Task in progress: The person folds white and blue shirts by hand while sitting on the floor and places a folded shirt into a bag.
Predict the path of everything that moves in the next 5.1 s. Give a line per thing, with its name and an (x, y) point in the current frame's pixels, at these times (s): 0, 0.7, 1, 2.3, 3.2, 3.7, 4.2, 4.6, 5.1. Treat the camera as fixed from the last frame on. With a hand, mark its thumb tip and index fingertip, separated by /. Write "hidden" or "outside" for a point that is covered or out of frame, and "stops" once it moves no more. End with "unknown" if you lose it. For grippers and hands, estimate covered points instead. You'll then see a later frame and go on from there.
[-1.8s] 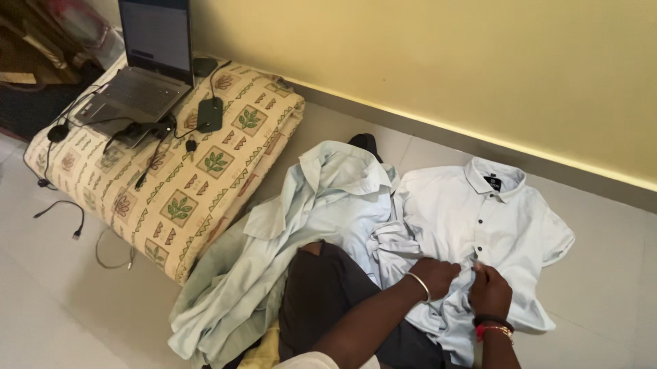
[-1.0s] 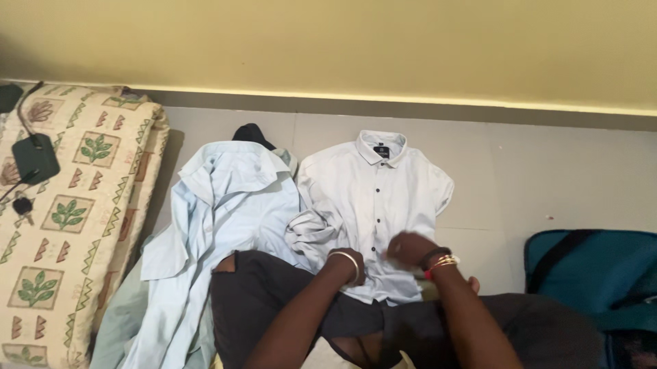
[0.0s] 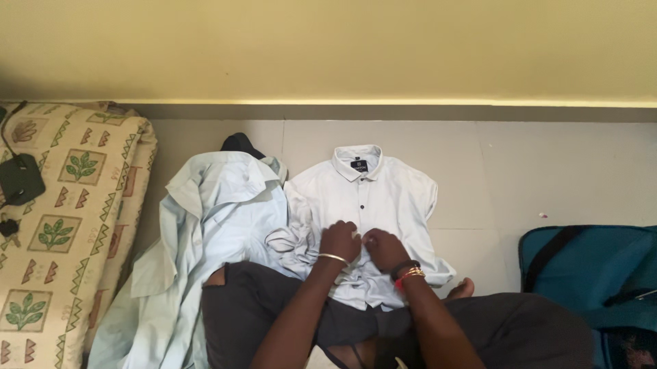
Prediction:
white shirt with dark buttons: (361, 220) (363, 218) (360, 218) (362, 216) (368, 236) (361, 236) (364, 237) (379, 243) (386, 241)
left hand: (358, 238)/(352, 232) (363, 237)/(363, 236) (360, 236)/(361, 237) (366, 242)/(363, 232) (362, 243)/(348, 207) (352, 253)/(318, 204) (352, 251)/(316, 207) (354, 252)/(317, 203) (346, 250)/(321, 197)
right hand: (365, 241)/(366, 238) (368, 239)/(370, 239) (369, 235)/(371, 235) (372, 229)/(371, 228) (377, 231)/(382, 215) (429, 215)/(442, 213) (429, 191)/(428, 198) (467, 249)/(468, 241) (549, 239)/(557, 232)

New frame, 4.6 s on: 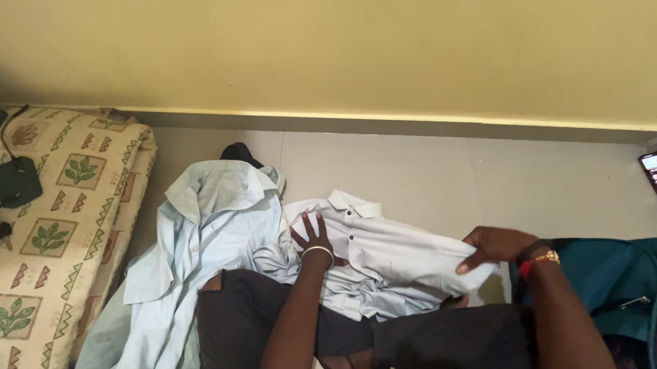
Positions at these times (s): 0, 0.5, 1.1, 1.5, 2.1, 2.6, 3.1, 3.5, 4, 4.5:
white shirt with dark buttons: (375, 254) (381, 252) (370, 257) (356, 250) (366, 238) (366, 238) (366, 238) (367, 238) (361, 247) (361, 248)
left hand: (350, 264)/(316, 214) (343, 261)/(320, 208) (339, 268)/(350, 232) (330, 260)/(320, 221) (354, 250)/(350, 251) (355, 254)/(349, 255) (355, 250)/(350, 253) (354, 247)/(352, 252) (348, 242)/(343, 228) (357, 278)/(332, 223)
right hand: (459, 261)/(461, 254) (536, 253)/(545, 247) (391, 250)/(391, 238) (368, 270)/(375, 261) (360, 251)/(362, 250) (358, 254)/(360, 253) (358, 252)/(360, 252) (356, 256)/(360, 252) (378, 237)/(380, 237) (357, 260)/(378, 222)

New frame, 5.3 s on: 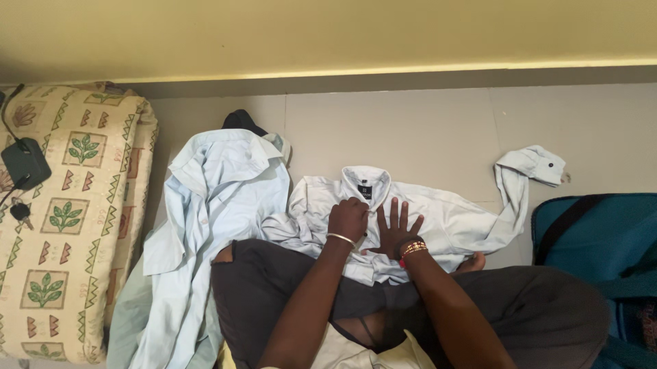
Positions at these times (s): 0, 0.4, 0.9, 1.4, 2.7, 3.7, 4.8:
right hand: (363, 253)/(381, 206) (370, 209)/(376, 201) (370, 209)/(374, 208) (369, 209)/(373, 208) (372, 209)/(375, 210) (377, 211)/(372, 210) (378, 209)/(381, 214)

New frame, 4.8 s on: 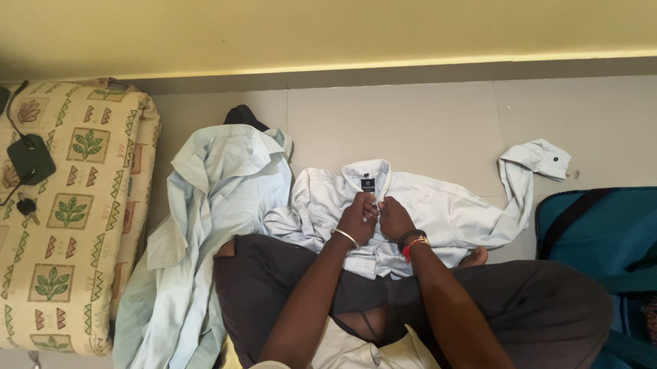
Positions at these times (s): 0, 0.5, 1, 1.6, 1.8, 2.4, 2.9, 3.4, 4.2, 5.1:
white shirt with dark buttons: (378, 230) (378, 229) (378, 218) (380, 199) (385, 213) (455, 194) (341, 257) (466, 220) (214, 212) (214, 198)
left hand: (375, 218)/(374, 200) (372, 209)/(371, 203) (359, 198)/(353, 198) (392, 210)/(382, 214) (391, 213)/(384, 203) (368, 211)/(355, 189) (369, 219)/(362, 192) (277, 297)/(263, 254) (201, 324)/(155, 310) (579, 357)/(640, 335)
right hand: (380, 204)/(383, 208) (382, 204)/(386, 206) (400, 202)/(397, 200) (378, 215)/(392, 185) (391, 196)/(396, 176) (508, 191)/(517, 174) (359, 239)/(357, 213) outside (369, 233)/(365, 196) (565, 342)/(577, 326)

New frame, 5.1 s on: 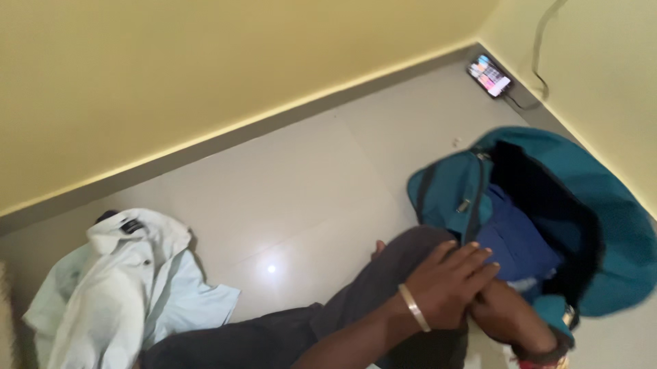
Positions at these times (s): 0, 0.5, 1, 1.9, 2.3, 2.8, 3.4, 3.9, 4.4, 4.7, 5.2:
dark blue shirt: (516, 244) (509, 230) (507, 221) (264, 300) (285, 260) (280, 264) (271, 246) (265, 221) (272, 226) (270, 229) (265, 230)
left hand: (461, 300)/(484, 263) (468, 284)/(477, 274) (454, 308)/(468, 268) (244, 260)/(275, 250) (250, 251)/(238, 260) (279, 269)/(263, 271) (254, 247)/(257, 253) (262, 251)/(250, 262) (273, 261)/(263, 268) (275, 264)/(263, 267) (268, 260)/(262, 265)
right hand: (461, 289)/(465, 271) (501, 279)/(502, 232) (516, 238)/(519, 224) (315, 316)/(294, 289) (327, 291)/(329, 274) (315, 250)/(328, 242) (303, 219)/(305, 217) (305, 232)/(315, 220) (304, 243)/(312, 223) (300, 248)/(309, 238) (295, 258)/(300, 252)

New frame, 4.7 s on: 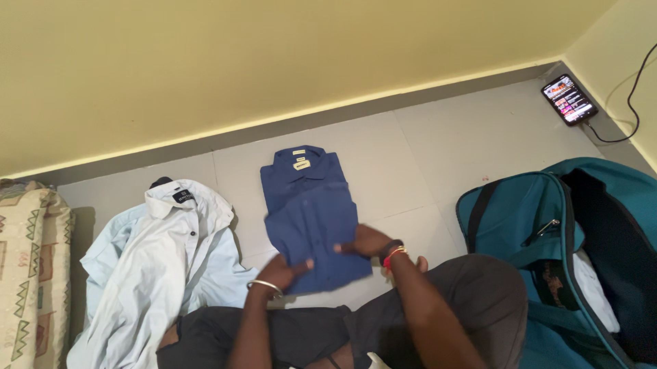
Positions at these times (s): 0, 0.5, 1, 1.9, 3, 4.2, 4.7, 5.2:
dark blue shirt: (313, 220) (309, 220) (309, 227) (304, 219) (317, 238) (342, 257) (323, 232) (326, 223)
left hand: (306, 256)/(292, 258) (300, 251)/(291, 256) (302, 260)/(295, 267) (318, 303)/(315, 295) (294, 255)/(282, 247) (335, 243)/(325, 237) (337, 223)/(333, 223) (339, 219)/(341, 217)
right hand: (334, 245)/(343, 237) (329, 254)/(332, 249) (336, 256)/(339, 254) (307, 265)/(303, 232) (322, 278)/(330, 261) (339, 249)/(337, 240) (351, 239)/(355, 233) (359, 238)/(365, 234)

